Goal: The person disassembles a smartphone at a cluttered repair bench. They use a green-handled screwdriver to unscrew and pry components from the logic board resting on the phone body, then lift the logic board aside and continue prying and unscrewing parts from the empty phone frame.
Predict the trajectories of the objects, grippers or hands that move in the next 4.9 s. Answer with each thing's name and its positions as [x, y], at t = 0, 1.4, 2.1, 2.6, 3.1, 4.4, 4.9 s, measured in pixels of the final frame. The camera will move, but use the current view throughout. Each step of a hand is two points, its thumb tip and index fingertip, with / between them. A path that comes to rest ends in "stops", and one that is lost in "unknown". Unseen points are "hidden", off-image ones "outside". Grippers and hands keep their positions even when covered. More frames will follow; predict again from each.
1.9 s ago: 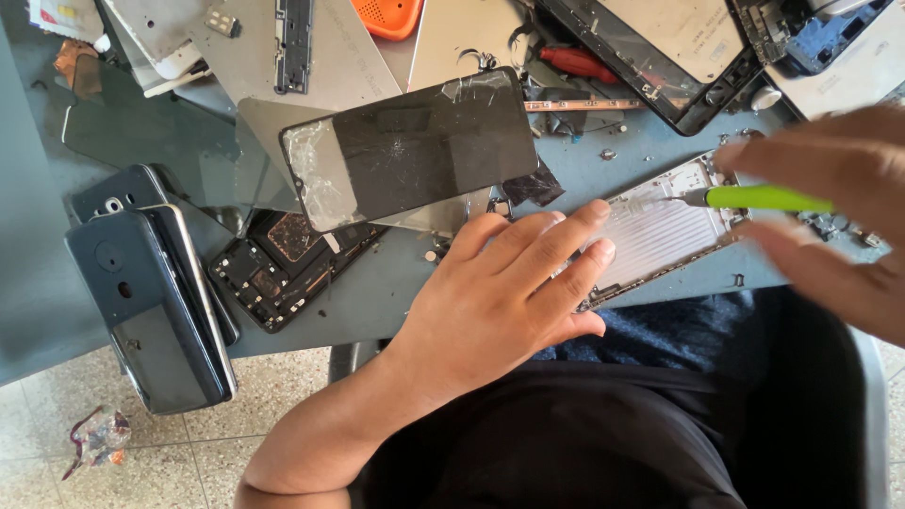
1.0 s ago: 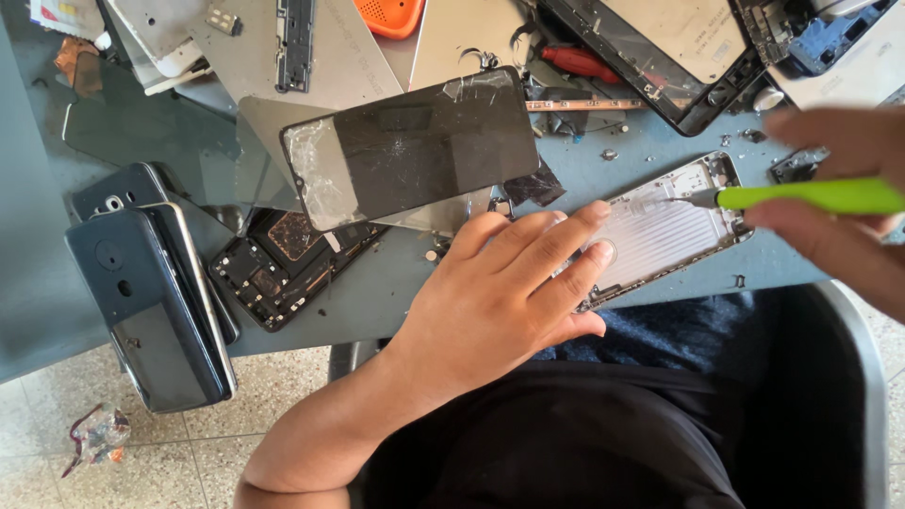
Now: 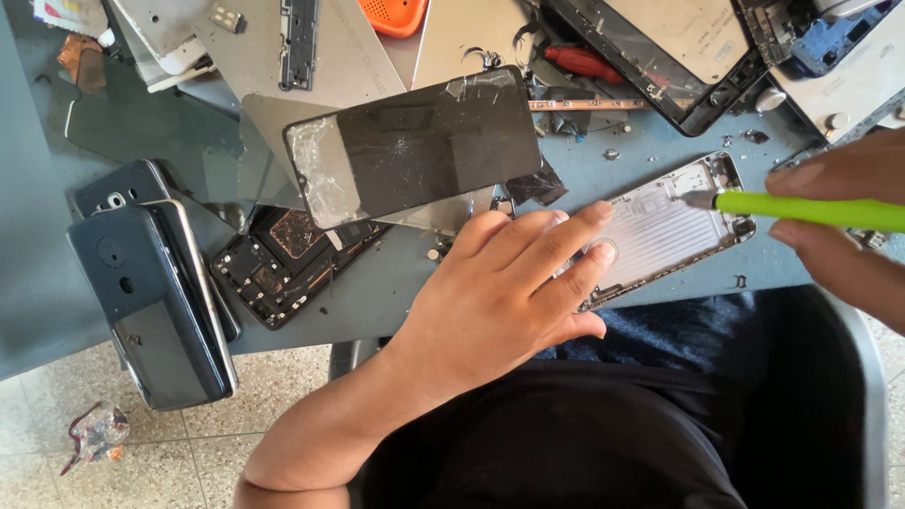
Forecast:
green-handled screwdriver: [806, 209] [836, 264] hidden hidden hidden hidden hidden
silver phone frame: [653, 232] [648, 235] [658, 241] [645, 239] [646, 248] [709, 211] [628, 254]
left hand: [597, 341]/[600, 253] [538, 243]/[541, 217] [543, 245]/[539, 220] [554, 258]/[539, 240] [543, 247]/[530, 227] [537, 245]/[526, 228] [540, 248]/[534, 229]
right hand: [755, 217]/[752, 196] [766, 269]/[758, 261] [716, 296]/[711, 268] [677, 301]/[687, 275] [688, 299]/[686, 271] [770, 288]/[782, 289] [673, 328]/[682, 310]

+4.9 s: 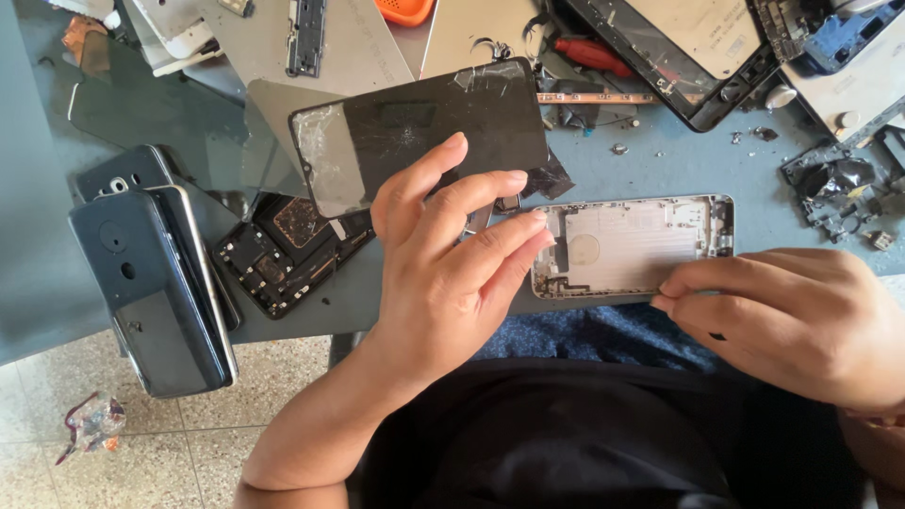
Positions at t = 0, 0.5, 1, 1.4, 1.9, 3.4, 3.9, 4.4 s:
cracked black phone screen: [419, 137] [419, 137] [419, 137] [420, 105] stops
left hand: [544, 240]/[538, 220] [558, 251]/[541, 230] [550, 238]/[529, 229] [524, 204]/[499, 212] [556, 247]/[542, 239] [551, 250]/[541, 229] stops
right hand: [676, 324]/[685, 306] [675, 313]/[681, 293] [668, 314]/[684, 287] [674, 306]/[691, 282] [674, 303]/[691, 279] [642, 404]/[623, 359] [827, 248]/[827, 238] [819, 233]/[808, 229]

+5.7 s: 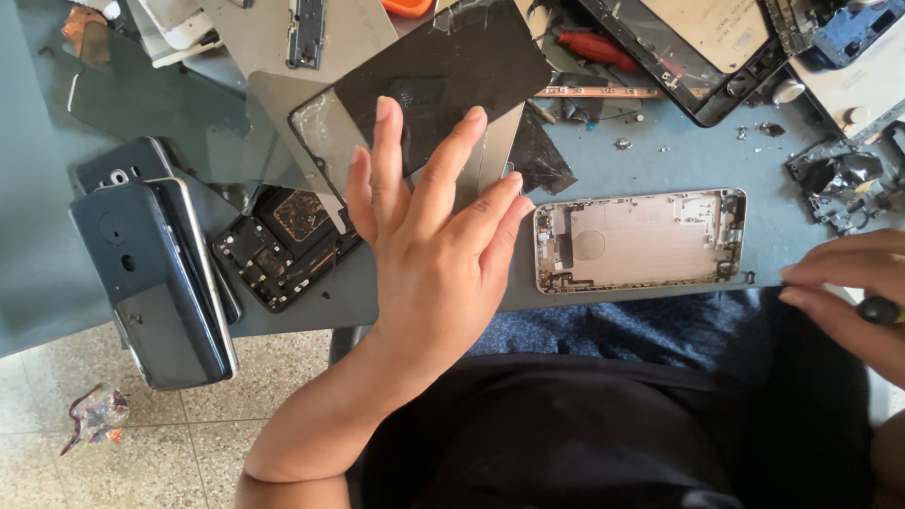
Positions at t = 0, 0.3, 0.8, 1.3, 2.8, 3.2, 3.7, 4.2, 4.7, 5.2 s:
green-handled screwdriver: [882, 311] [887, 321] [893, 335] [794, 366] [709, 339] [679, 324] [682, 319] [683, 315] [682, 317] [688, 330]
silver phone frame: [639, 242] [639, 242] [638, 241] [658, 237] [638, 231] stops
left hand: [528, 208]/[518, 189] [543, 222]/[520, 179] [594, 313]/[584, 220] [610, 329]/[558, 230] [591, 302]/[584, 192] [588, 312]/[577, 205] [559, 276]/[558, 233] [566, 276]/[559, 250] [564, 270]/[543, 266] [567, 268]/[543, 264]
right hand: [787, 307]/[789, 275] [807, 283]/[807, 261] [808, 305]/[811, 288] [765, 363]/[769, 348] [674, 337]/[696, 332] [644, 333]/[661, 317] [644, 327]/[665, 311] [646, 320]/[663, 306] [643, 321]/[659, 308] [649, 333]/[664, 320]

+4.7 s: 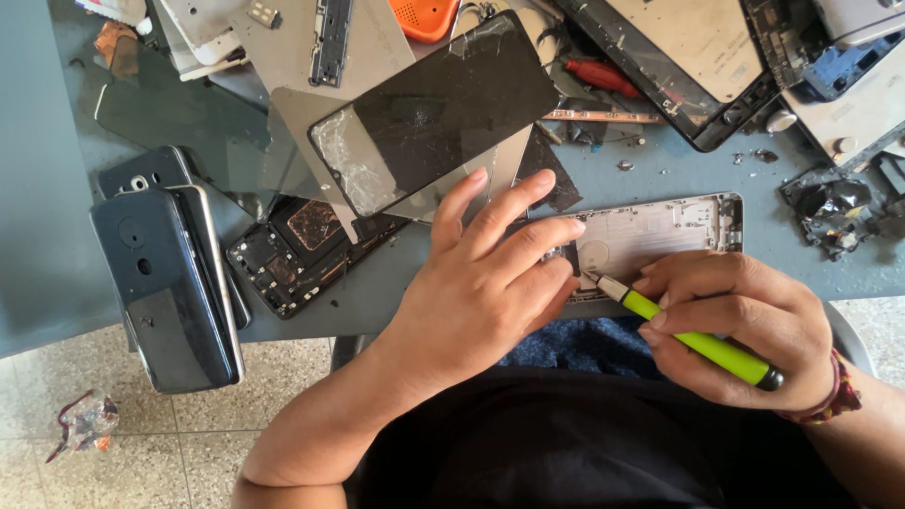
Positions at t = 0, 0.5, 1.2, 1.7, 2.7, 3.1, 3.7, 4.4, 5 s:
green-handled screwdriver: [687, 332] [693, 345] [675, 328] [680, 331] [661, 316] [649, 321] [640, 321] [627, 307] [639, 319]
left hand: [571, 284]/[550, 279] [574, 282]/[551, 278] [574, 284]/[564, 269] [551, 262]/[556, 211] [505, 238]/[509, 186] [511, 240]/[522, 186] [520, 240]/[546, 187] [520, 235]/[552, 189] [535, 245]/[560, 193]
right hand: [648, 336]/[665, 322] [655, 348]/[669, 335] [641, 335]/[657, 330] [647, 337]/[659, 325] [630, 325]/[631, 315] [625, 325]/[620, 317] [618, 321]/[619, 319] [623, 330]/[608, 318] [612, 317]/[615, 317]

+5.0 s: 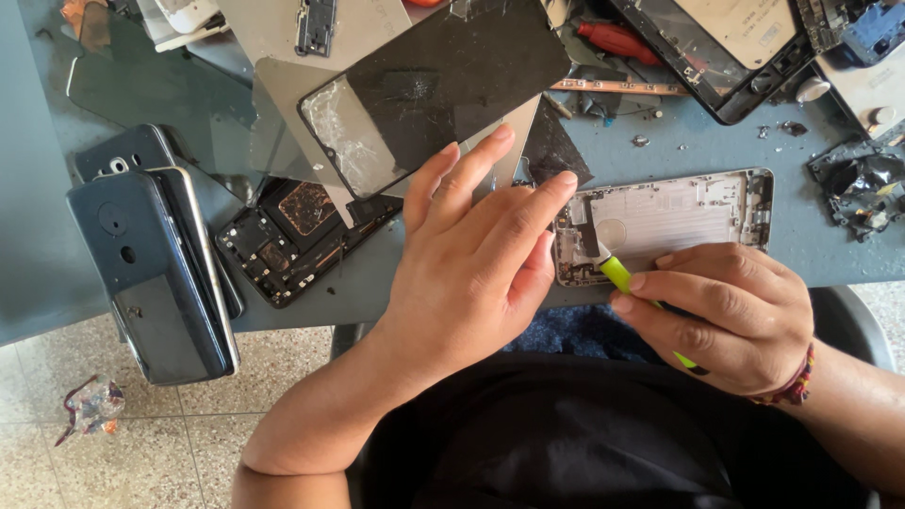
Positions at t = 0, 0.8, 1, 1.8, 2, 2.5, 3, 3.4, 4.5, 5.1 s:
green-handled screwdriver: [648, 307] [665, 316] [671, 316] [564, 312] [547, 329] [553, 313] [694, 406] [795, 334] [707, 292] [709, 296]
silver phone frame: [663, 228] [666, 230] [667, 231] [663, 237] [665, 237] [664, 237] [667, 235] [668, 237] [683, 229] [681, 230]
left hand: [540, 230]/[567, 174] [567, 236]/[559, 217] [569, 232]/[560, 216] [567, 241]/[560, 223] [567, 244]/[559, 226] [566, 244]/[563, 226] [584, 263]/[582, 229] [611, 309]/[596, 212] [629, 340]/[581, 230] [625, 338]/[582, 232]
right hand: [619, 305]/[623, 305] [631, 304]/[649, 303] [628, 307]/[655, 305] [548, 323]/[550, 308] [538, 346]/[547, 327] [541, 330]/[538, 316] [696, 438]/[685, 438] [763, 330]/[783, 297] [676, 300]/[710, 273] [678, 298]/[713, 275]

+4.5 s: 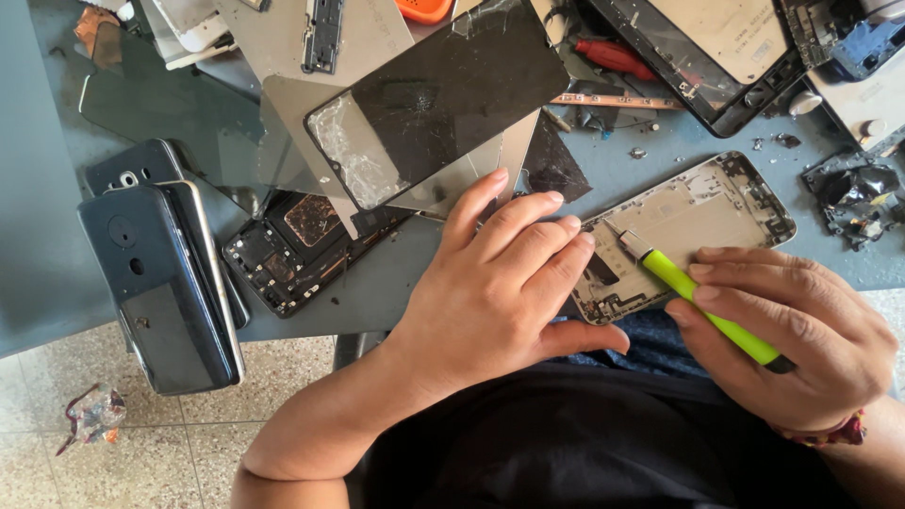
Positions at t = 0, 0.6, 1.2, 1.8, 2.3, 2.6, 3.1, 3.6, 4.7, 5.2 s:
green-handled screwdriver: [703, 300] [705, 304] [728, 295] [638, 336] [567, 334] [629, 349] [594, 322] [596, 306] [596, 315] [599, 325]
long metal screwdriver bit: hidden hidden [624, 232] [571, 260] [635, 320] [658, 347] [753, 312] [731, 315] [770, 294] [700, 323]
left hand: [627, 348]/[579, 240] [623, 346]/[580, 242] [615, 329]/[593, 223] [615, 341]/[594, 254] [597, 348]/[605, 314] [636, 374]/[641, 330] [605, 344]/[588, 313] [607, 331]/[589, 307] [604, 338]/[588, 311] [605, 345]/[593, 314]
right hand: [673, 307]/[705, 282] [675, 305]/[708, 284] [728, 310]/[747, 308] [630, 376]/[650, 374] [617, 406]/[626, 377] [653, 367]/[662, 321] [865, 304]/[839, 279] [739, 287]/[707, 294] [838, 291]/[831, 273] [703, 334]/[701, 320]

